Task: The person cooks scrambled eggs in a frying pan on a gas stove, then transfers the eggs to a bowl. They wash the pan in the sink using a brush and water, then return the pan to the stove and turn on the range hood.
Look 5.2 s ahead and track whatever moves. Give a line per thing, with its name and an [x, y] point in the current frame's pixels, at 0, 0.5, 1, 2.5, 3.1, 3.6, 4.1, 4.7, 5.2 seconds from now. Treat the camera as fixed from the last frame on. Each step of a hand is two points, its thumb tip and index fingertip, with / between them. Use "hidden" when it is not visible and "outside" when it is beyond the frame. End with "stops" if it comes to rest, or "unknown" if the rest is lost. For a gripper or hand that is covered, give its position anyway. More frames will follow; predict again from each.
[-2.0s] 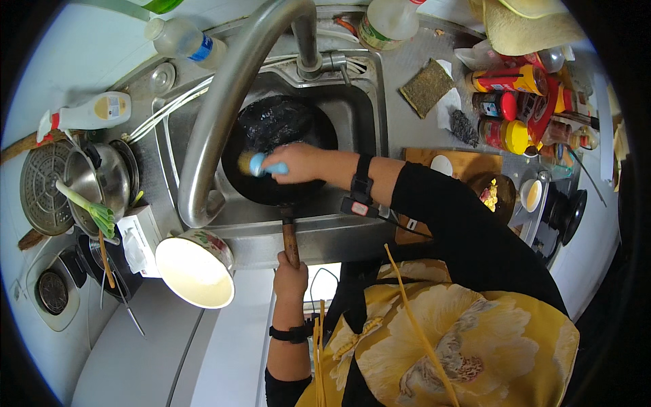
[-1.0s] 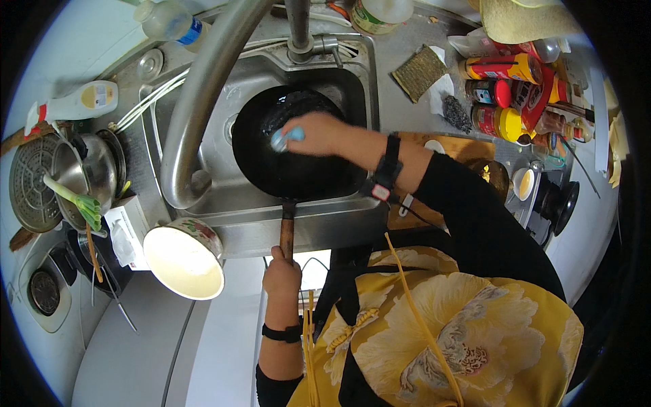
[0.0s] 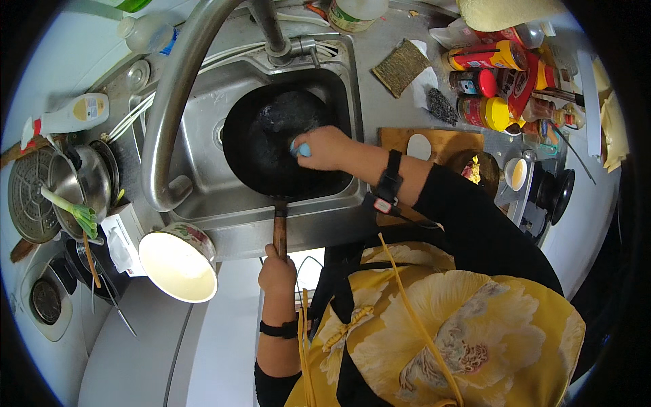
black wok with wooden handle: [282, 140] [280, 141] [280, 141] [283, 142] [281, 143] [284, 142] [286, 139] [289, 152] [288, 156]
blue dish brush with yellow bristles: [299, 149] [278, 180] [276, 132] [304, 136] [300, 151] [293, 147] [321, 206] [348, 246] [302, 156]
left hand: [287, 258]/[272, 251] [288, 257]/[273, 250] [288, 256]/[273, 248] [278, 258]/[264, 247] [279, 259]/[265, 249] [278, 243]/[282, 253] [303, 249]/[307, 237] [309, 260]/[313, 255] [306, 266]/[306, 255]
right hand: [301, 163]/[298, 149] [293, 184]/[285, 172] [281, 156]/[273, 142] [304, 153]/[308, 142] [303, 162]/[304, 151] [298, 158]/[293, 145] [322, 227]/[327, 206] [371, 343]/[356, 337] [305, 165]/[304, 147]

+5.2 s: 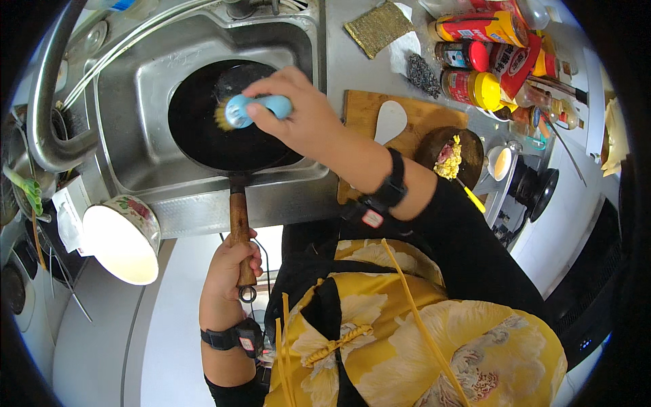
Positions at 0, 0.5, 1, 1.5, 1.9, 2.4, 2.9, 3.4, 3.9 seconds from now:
black wok with wooden handle: [237, 117] [241, 111] [241, 103] [237, 98] [239, 127] [204, 101] [195, 117] [192, 124] [208, 120]
blue dish brush with yellow bristles: [244, 111] [229, 95] [270, 143] [257, 148] [274, 156] [343, 114] [321, 142] [364, 80] [578, 51]
left hand: [251, 247]/[254, 233] [253, 248]/[251, 235] [257, 246]/[250, 233] [241, 259]/[232, 250] [215, 278]/[197, 262] [207, 258]/[198, 249] [213, 267]/[207, 263] [217, 264]/[212, 253] [216, 243]/[217, 233]
right hand: [247, 122]/[248, 102] [230, 116]/[230, 105] [274, 149]/[272, 140] [264, 156]/[261, 147] [255, 166]/[251, 155] [370, 136]/[364, 115] [322, 160]/[322, 138] [403, 89]/[392, 84] unknown

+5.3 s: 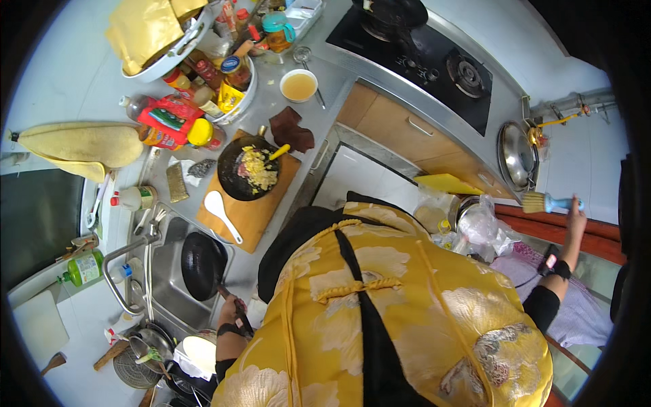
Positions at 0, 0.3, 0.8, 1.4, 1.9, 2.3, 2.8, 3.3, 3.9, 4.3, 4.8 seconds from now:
black wok with wooden handle: [203, 265] [207, 266] [201, 268] [198, 269] [189, 273] [194, 268] [192, 269] [187, 281] [305, 256] [463, 77] [484, 59]
blue dish brush with yellow bristles: [549, 202] [544, 191] [448, 66] [52, 241] [45, 190] [48, 165] [41, 168] [33, 171] stops
left hand: [236, 296]/[238, 302] [232, 292]/[236, 299] [240, 286]/[243, 291] [255, 282]/[260, 285] [244, 294]/[247, 298] [251, 292]/[252, 297] [243, 293]/[247, 296] [223, 316]/[225, 320] [268, 347]/[269, 350] [414, 210]/[398, 203] [467, 79]/[461, 80]

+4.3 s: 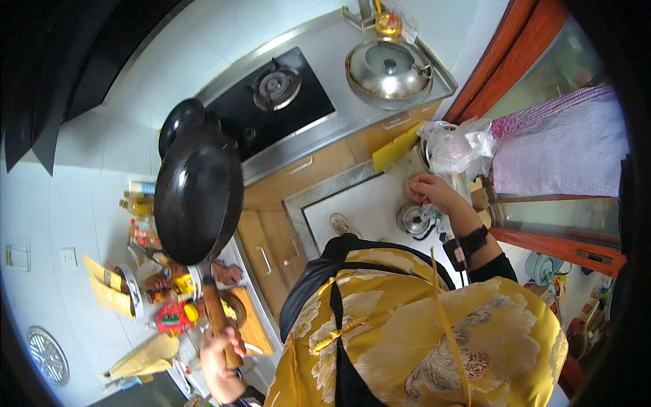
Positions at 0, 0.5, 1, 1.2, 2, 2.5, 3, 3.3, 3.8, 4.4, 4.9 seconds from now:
black wok with wooden handle: [198, 193] [258, 71] [259, 75] stops
left hand: [228, 331]/[229, 326] [244, 131]/[245, 135] [291, 132]/[292, 136] [290, 122]/[292, 135] [267, 373]/[273, 369] [220, 358]/[224, 357] [198, 320]/[202, 319] [198, 323]/[203, 322] [217, 374]/[220, 372] [263, 376]/[265, 374] [285, 370]/[288, 369]
right hand: [411, 185]/[410, 188] [444, 167]/[440, 169] [421, 107]/[419, 110] [393, 96]/[391, 100] [167, 173]/[154, 158] unknown

